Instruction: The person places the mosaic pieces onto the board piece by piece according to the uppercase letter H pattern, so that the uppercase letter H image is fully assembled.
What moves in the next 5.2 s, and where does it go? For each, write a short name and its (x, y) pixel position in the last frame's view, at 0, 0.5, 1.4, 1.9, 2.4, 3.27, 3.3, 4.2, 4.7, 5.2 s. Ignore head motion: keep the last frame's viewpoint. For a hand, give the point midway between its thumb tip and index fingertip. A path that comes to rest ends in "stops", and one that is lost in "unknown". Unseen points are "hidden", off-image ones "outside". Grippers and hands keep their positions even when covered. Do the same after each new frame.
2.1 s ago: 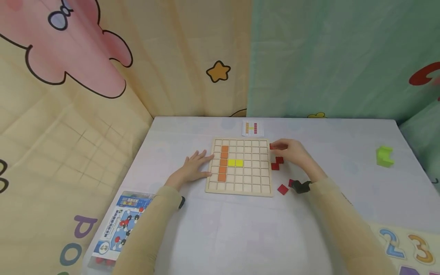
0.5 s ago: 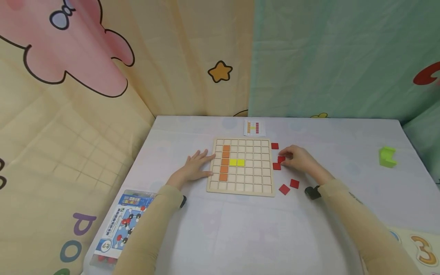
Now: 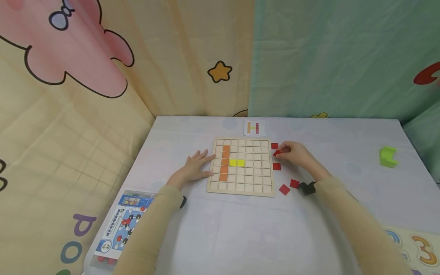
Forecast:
red square tile: (277, 153) (253, 143) (250, 149) stops
red square tile: (274, 146) (274, 146) (274, 146) (274, 146) (274, 146) (274, 147) (274, 147) (277, 145) (266, 146) (250, 153)
right hand: (276, 154) (253, 142) (248, 148) (251, 145) (271, 134) (273, 141) (273, 142) (275, 147) (266, 143) (249, 151)

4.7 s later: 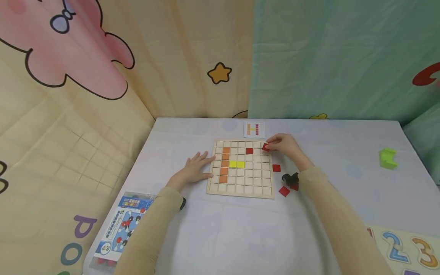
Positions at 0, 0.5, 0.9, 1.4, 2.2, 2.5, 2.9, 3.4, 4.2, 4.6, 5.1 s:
red square tile: (266, 147) (250, 154) (250, 156) stops
red square tile: (276, 168) (276, 168) (276, 168) (276, 168) (276, 168) (276, 168) (276, 168) (276, 168) (278, 167) (271, 162) (251, 162)
right hand: (266, 145) (249, 152) (248, 155) (248, 156) (271, 147) (278, 152) (278, 156) (277, 163) (276, 169) (270, 160) (251, 160)

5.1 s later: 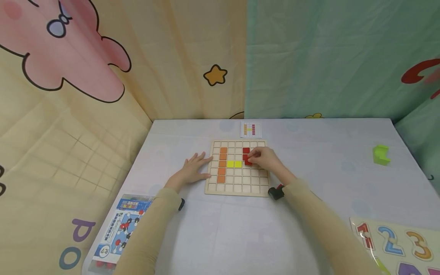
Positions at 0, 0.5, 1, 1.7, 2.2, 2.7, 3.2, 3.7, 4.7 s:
red square tile: (291, 183) (291, 183) (291, 183) (291, 183) (291, 183) (290, 182) (292, 181) (280, 167) (246, 171)
right hand: (248, 159) (245, 164) (252, 158) (285, 169) (292, 175) (290, 181) (290, 184) (278, 170) (245, 171)

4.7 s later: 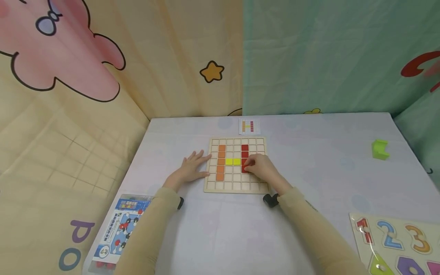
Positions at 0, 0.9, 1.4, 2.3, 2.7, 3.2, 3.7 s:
red square tile: (280, 185) (280, 185) (280, 185) (279, 184) (279, 186) (256, 172) (246, 177)
right hand: (244, 169) (269, 170) (277, 183) (277, 188) (277, 188) (255, 172) (244, 177)

